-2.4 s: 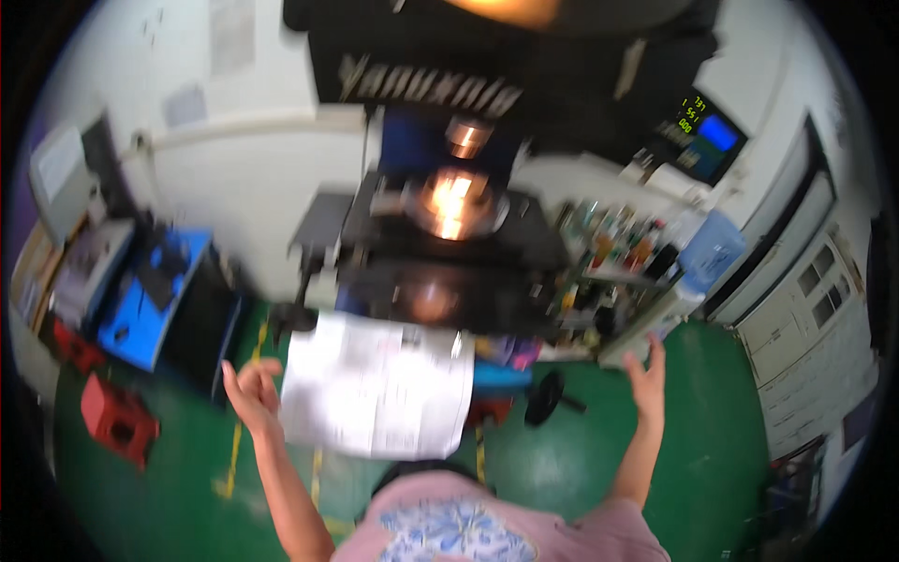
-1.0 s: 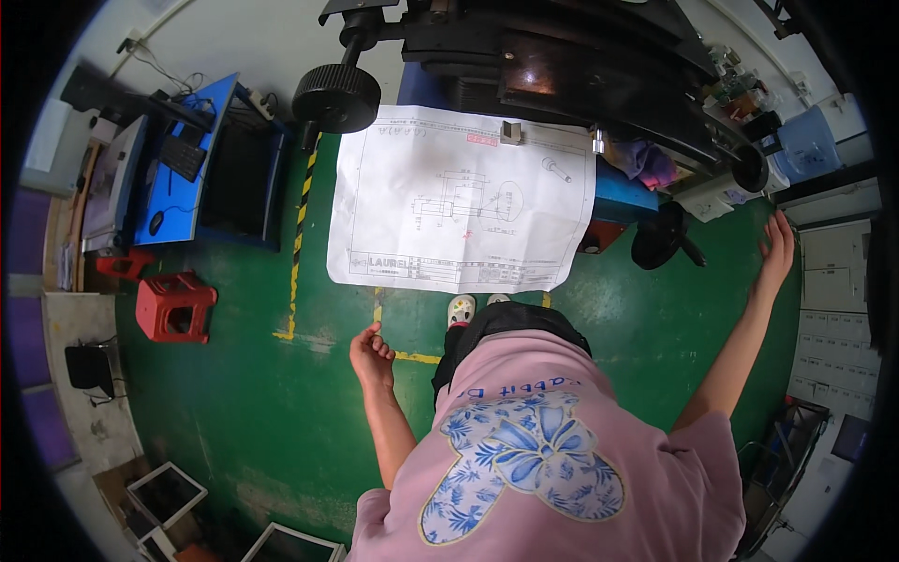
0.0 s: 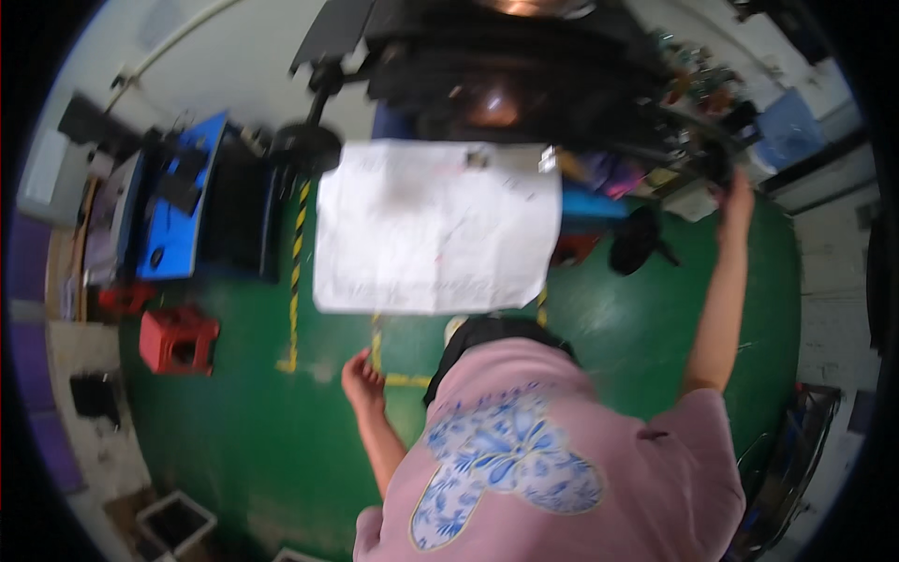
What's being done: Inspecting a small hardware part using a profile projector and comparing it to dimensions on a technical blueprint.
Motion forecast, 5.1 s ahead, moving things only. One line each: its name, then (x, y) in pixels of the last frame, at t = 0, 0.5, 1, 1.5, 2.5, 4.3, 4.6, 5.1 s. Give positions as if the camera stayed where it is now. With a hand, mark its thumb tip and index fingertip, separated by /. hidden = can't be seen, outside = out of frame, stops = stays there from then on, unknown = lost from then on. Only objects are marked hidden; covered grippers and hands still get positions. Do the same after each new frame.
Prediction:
left hand: (353, 357)/(366, 352) (361, 330)/(369, 336) (366, 331)/(373, 338) (369, 329)/(373, 342) (368, 325)/(374, 335) (366, 331)/(373, 339) (364, 331)/(369, 336) (358, 341)/(363, 346)
right hand: (738, 169)/(727, 161) (712, 146)/(701, 152) (709, 143)/(698, 154) (703, 150)/(693, 155) (713, 151)/(693, 152) (717, 153)/(703, 148) (735, 113)/(738, 104) unknown

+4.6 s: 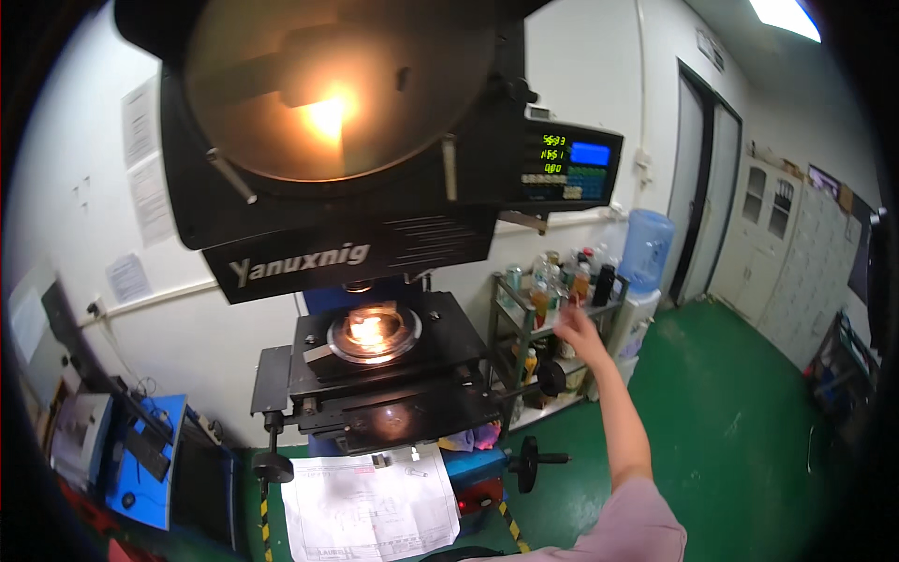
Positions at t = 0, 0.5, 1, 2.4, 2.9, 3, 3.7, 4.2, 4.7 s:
right hand: (556, 323)/(561, 310) (487, 180)/(518, 139) (498, 174)/(520, 140) (575, 326)/(568, 319) (499, 193)/(525, 153) (494, 178)/(521, 140) (519, 208)/(533, 180) (570, 378)/(549, 355) (568, 380)/(548, 358)

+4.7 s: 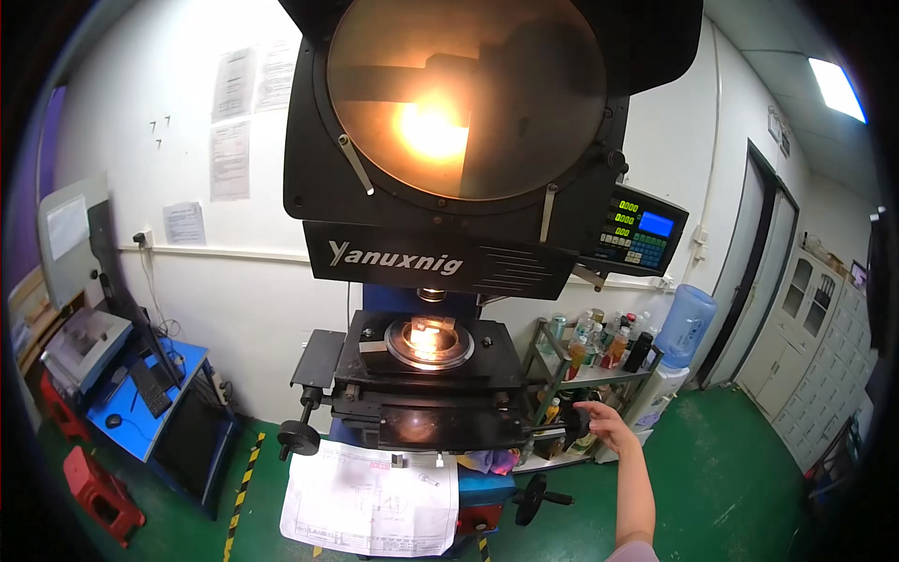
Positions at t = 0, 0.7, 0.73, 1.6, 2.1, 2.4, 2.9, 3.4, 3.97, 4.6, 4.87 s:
right hand: (592, 427)/(579, 404) (593, 420)/(579, 406) (592, 418)/(579, 407) (587, 419)/(584, 432) (589, 420)/(591, 434) (586, 403)/(588, 420) (588, 408)/(586, 425) (589, 418)/(587, 434) (593, 402)/(592, 420) (585, 412)/(582, 426) (608, 413)/(602, 430)

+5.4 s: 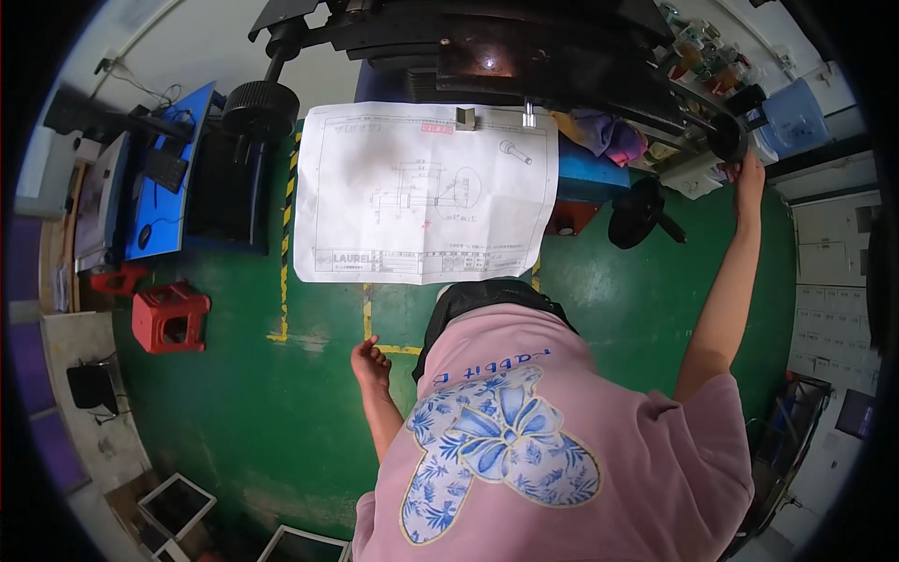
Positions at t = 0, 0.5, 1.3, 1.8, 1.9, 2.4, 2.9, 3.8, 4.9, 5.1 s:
black knurled stage handwheel: (728, 138) (728, 140) (726, 140) (726, 139) (727, 139) (725, 139) (725, 138) (704, 141) stops
right hand: (747, 143)/(739, 165) (747, 143)/(739, 165) (747, 144)/(737, 163) (746, 144)/(736, 164) (746, 143)/(731, 148) (750, 153)/(736, 124) (749, 151)/(734, 123) (730, 148)/(715, 128) (727, 132)/(708, 120) (733, 140)/(713, 118)

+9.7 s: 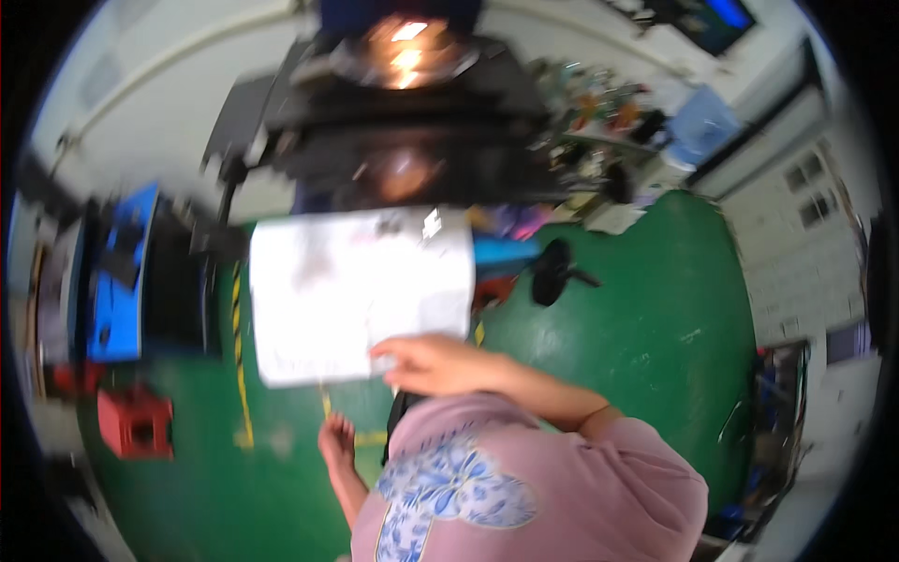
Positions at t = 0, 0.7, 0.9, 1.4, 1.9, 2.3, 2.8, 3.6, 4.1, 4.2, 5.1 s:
left hand: (334, 417)/(332, 428) (328, 410)/(334, 404) (325, 410)/(334, 403) (329, 389)/(329, 400) (331, 389)/(330, 401) (332, 398)/(332, 404) (332, 418)/(335, 413) (330, 419)/(333, 415) (330, 422)/(333, 416) (330, 422)/(333, 417) (339, 424)/(339, 415)
right hand: (395, 379)/(377, 353) (395, 416)/(377, 401) (414, 404)/(396, 387) (647, 179)/(634, 178) (629, 166)/(616, 168) (632, 167)/(612, 166) (648, 177)/(623, 154) (642, 168)/(623, 159) stops

